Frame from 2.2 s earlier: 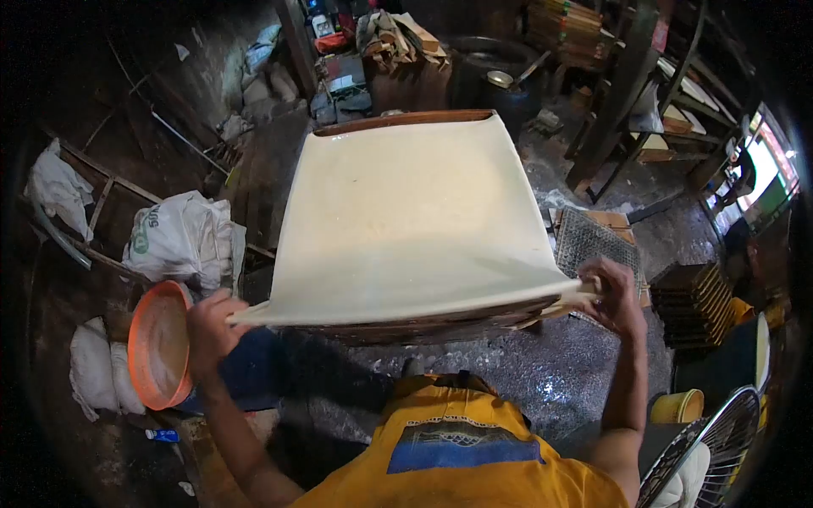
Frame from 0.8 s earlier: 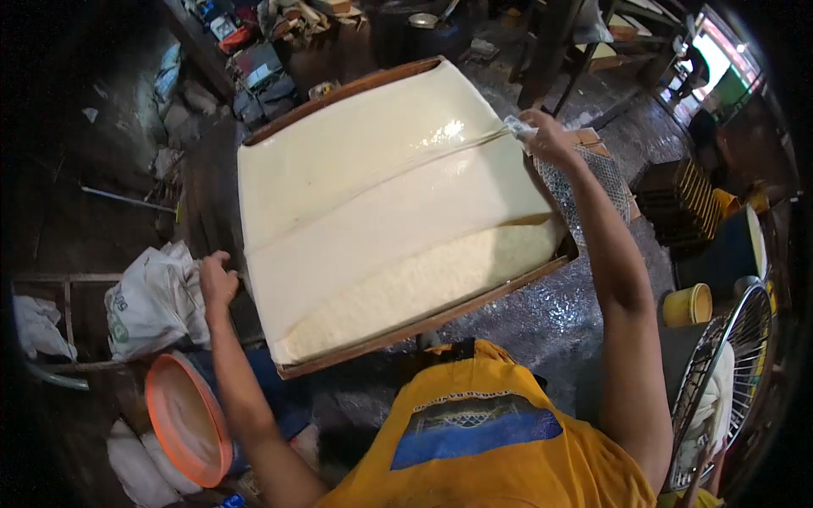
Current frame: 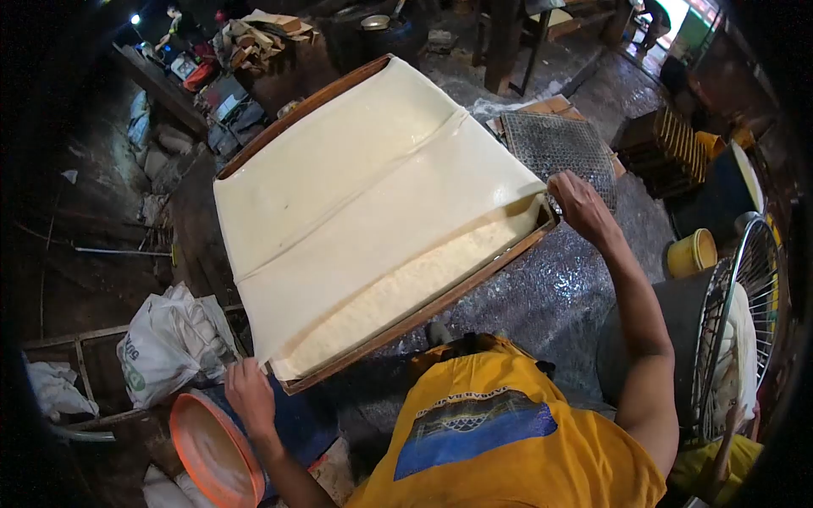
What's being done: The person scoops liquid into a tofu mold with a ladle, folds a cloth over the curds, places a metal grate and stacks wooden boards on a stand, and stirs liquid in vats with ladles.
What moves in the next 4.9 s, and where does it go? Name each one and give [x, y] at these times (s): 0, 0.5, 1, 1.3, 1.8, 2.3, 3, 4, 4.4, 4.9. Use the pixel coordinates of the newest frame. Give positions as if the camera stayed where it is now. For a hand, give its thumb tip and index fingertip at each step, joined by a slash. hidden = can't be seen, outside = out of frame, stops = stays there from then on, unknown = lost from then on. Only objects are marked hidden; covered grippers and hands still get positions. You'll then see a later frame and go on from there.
white cheesecloth: [375, 210] [371, 209] [358, 198] [354, 202] [362, 211] [356, 206] [349, 206] stops
square metal grate: [561, 152] [561, 152] [561, 152] [561, 152] [561, 152] [561, 152] [560, 156] [603, 168] [540, 97] [342, 211]
left hand: [256, 371]/[254, 369] [274, 383]/[272, 378] [234, 279]/[233, 272] [228, 273]/[229, 273] [224, 267]/[220, 266] [231, 257]/[225, 248] [558, 181]/[528, 154] [571, 143]/[564, 145] [572, 91]/[563, 72] [269, 338]/[254, 320]
right hand: [557, 189]/[558, 185] [562, 200]/[553, 193] [461, 116]/[454, 108] [456, 104]/[455, 105] [451, 94]/[452, 91] [474, 92]/[471, 86] [565, 197]/[562, 200] [625, 188]/[619, 190] [624, 188]/[611, 188] [512, 188]/[515, 176]

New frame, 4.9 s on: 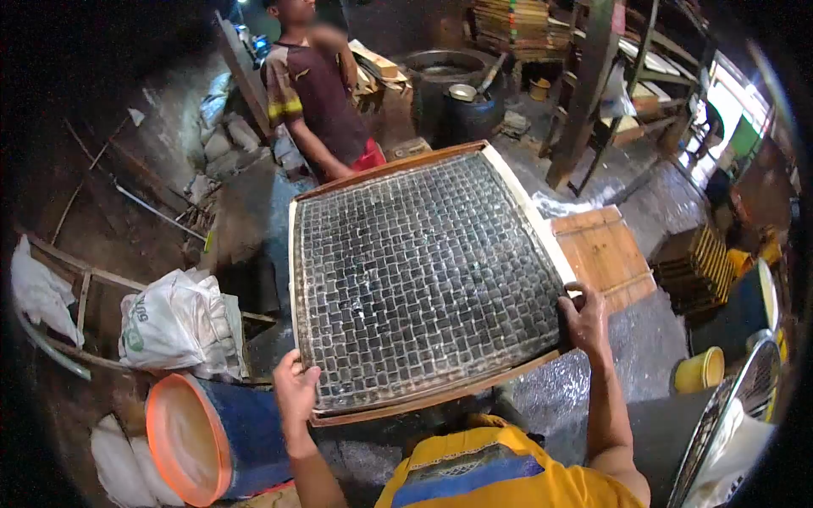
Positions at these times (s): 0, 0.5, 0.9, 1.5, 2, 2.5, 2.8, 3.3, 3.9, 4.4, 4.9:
white cheesecloth: [533, 222] [533, 222] [533, 222] [554, 250] [585, 233] [495, 240] [446, 250] [412, 254] [274, 261] [462, 278] [518, 276]
square metal grate: [419, 282] [436, 277] [469, 337] stops
left hand: [315, 370]/[305, 349] [324, 374]/[307, 355] [394, 293]/[383, 266] [520, 205]/[506, 191] [549, 198]/[544, 191] [363, 195]/[359, 189] [296, 360]/[303, 362] [283, 362]/[292, 354] [313, 335]/[314, 325] [423, 365]/[407, 331] [516, 312]/[510, 299]
right hand: [566, 301]/[571, 291] [567, 300]/[575, 291] [601, 305]/[601, 309] [596, 271]/[590, 267] [610, 248]/[612, 248] [469, 346]/[458, 328] [415, 318]/[408, 306] [277, 272]/[270, 265] [303, 201]/[300, 193] [622, 388]/[619, 388] [577, 449]/[576, 450]

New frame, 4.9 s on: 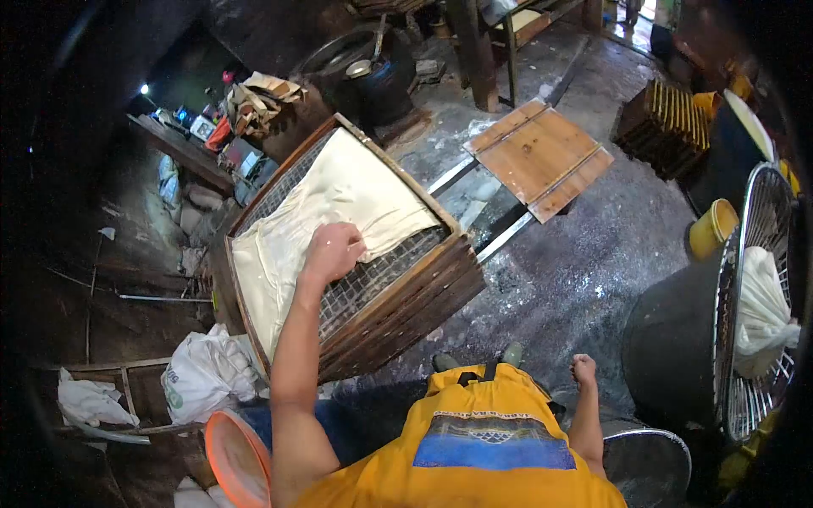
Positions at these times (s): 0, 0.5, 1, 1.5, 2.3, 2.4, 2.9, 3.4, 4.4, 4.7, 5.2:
light wooden board with two battens: [540, 159] [540, 159] [540, 159] [540, 159] [540, 159] [540, 159] [543, 152] [537, 126] [531, 137] [527, 133] [526, 146]
left hand: [359, 244]/[351, 235] [345, 241]/[339, 238] [375, 189]/[355, 173] [352, 177]/[344, 162] [465, 83]/[458, 72] [490, 112]/[482, 101] [525, 183]/[523, 196] [543, 88]/[532, 91] [558, 151]/[549, 151] [542, 143]/[530, 145] [538, 153]/[519, 159]
right hand: [575, 359]/[574, 359] [574, 392]/[570, 397] [585, 366]/[582, 369] [558, 411]/[556, 415] [609, 284]/[609, 292] [614, 243]/[614, 251] [599, 136]/[606, 142] [601, 144]/[600, 155] [591, 111]/[589, 119] [587, 93]/[584, 102] [582, 99]/[577, 103]

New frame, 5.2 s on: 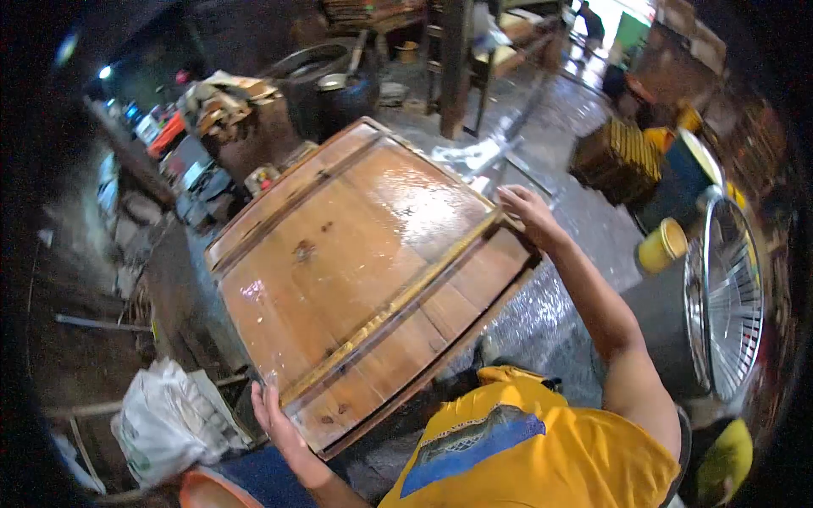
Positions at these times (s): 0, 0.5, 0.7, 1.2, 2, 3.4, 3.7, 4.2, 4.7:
round metal strainer basket: [730, 295] [730, 295] [730, 295] [730, 295] [730, 295] [766, 217] hidden [789, 254] [788, 249]
left hand: [267, 389]/[254, 380] [277, 392]/[253, 380] [279, 393]/[256, 380] [285, 316]/[255, 304] [595, 123]/[583, 110] [745, 170]/[746, 167] [753, 176]/[753, 167] [750, 195]/[750, 180] [751, 192]/[752, 193]
right hand: [502, 192]/[498, 193] [485, 209]/[495, 196] [499, 199]/[499, 193] [585, 306]/[592, 298] [649, 339]/[647, 343] [735, 298]/[734, 302] [740, 248]/[738, 250] [760, 384]/[759, 394] [756, 376]/[754, 380]

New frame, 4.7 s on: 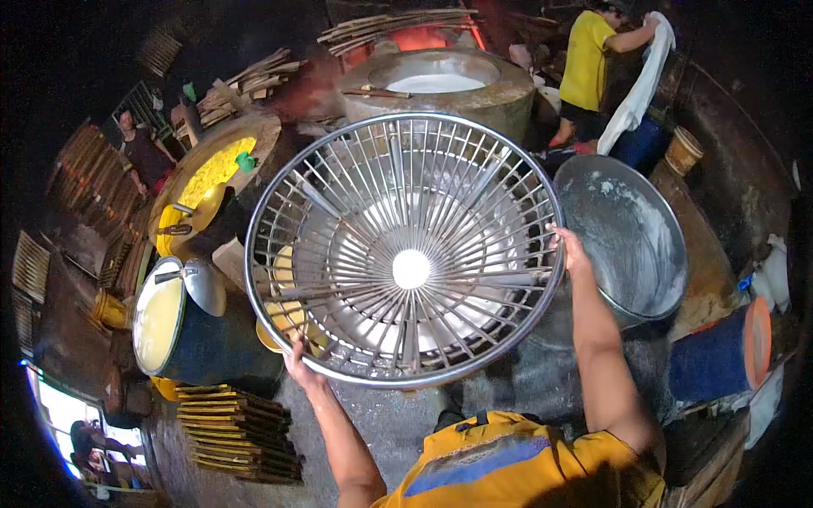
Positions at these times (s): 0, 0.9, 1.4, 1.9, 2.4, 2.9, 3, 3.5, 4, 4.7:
round metal strainer basket: [406, 251] [430, 259] [425, 250] [400, 226] [401, 204] [413, 214] [407, 216] [369, 217] [389, 202] [401, 234]
left hand: [297, 342]/[292, 332] [331, 411]/[305, 375] [317, 459]/[291, 434] [301, 457]/[288, 455] [151, 334]/[163, 331] [144, 356]/[162, 359] [142, 363]/[155, 358] [166, 313]/[172, 306] [181, 254]/[190, 268] [204, 225]/[202, 235]
right hand: [554, 229]/[552, 226] [578, 271]/[575, 277] [605, 331]/[602, 311] [612, 257]/[611, 264] [608, 256]/[610, 260] [608, 270]/[613, 271] [608, 270]/[613, 271] [611, 275]/[619, 276] [623, 283]/[626, 289] [622, 208]/[629, 211]

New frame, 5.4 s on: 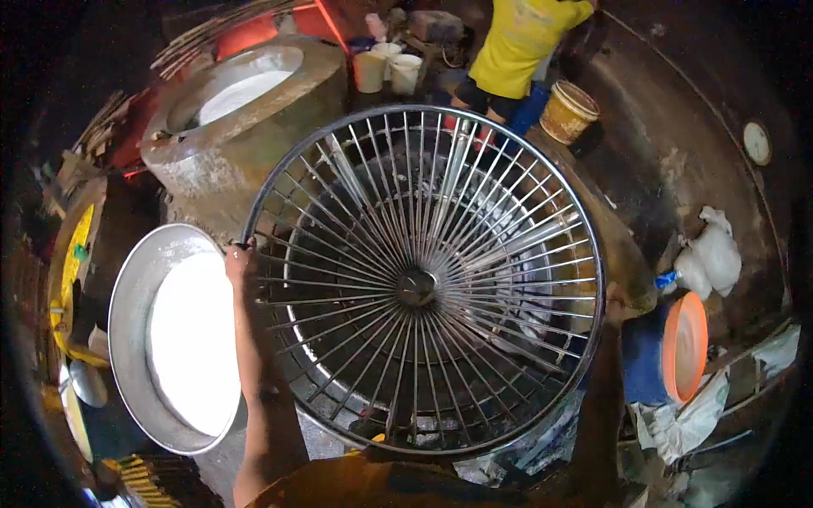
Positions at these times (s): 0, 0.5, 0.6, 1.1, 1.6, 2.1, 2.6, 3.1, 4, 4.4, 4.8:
round metal strainer basket: [419, 279] [548, 248] [555, 305] stops
left hand: [253, 238]/[244, 252] [498, 334]/[498, 355] [548, 446]/[544, 443] outside outside outside unknown
right hand: [605, 300]/[608, 302] [573, 415]/[569, 418] [559, 439]/[556, 443] [515, 431]/[516, 433] [272, 501]/[279, 506] outside unknown

